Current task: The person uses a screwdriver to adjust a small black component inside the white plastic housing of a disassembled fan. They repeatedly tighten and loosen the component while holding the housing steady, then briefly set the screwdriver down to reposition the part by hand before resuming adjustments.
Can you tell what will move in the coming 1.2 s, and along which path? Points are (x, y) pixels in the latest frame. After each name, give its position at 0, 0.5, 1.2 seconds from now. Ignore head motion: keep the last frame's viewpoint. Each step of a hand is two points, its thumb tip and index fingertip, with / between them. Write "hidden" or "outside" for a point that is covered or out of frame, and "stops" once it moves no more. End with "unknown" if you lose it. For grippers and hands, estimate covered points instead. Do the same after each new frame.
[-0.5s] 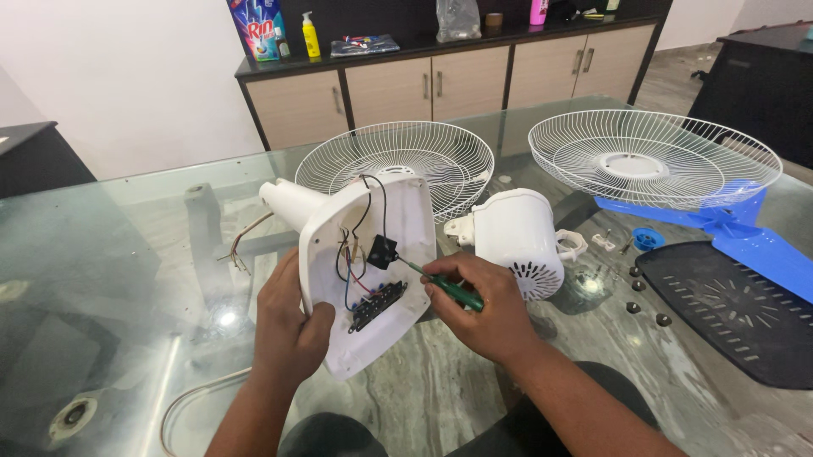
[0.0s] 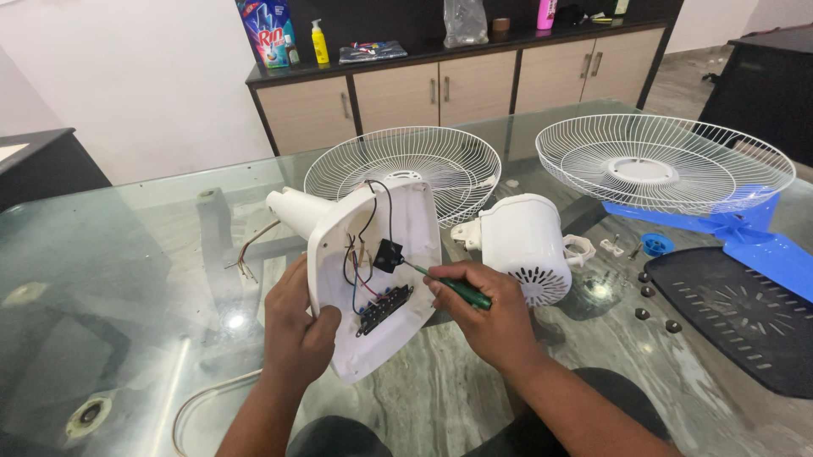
green-handled screwdriver: (452, 286) (444, 290) (453, 306)
right hand: (435, 289)/(431, 275) (428, 296)/(429, 280) (438, 300)/(433, 300)

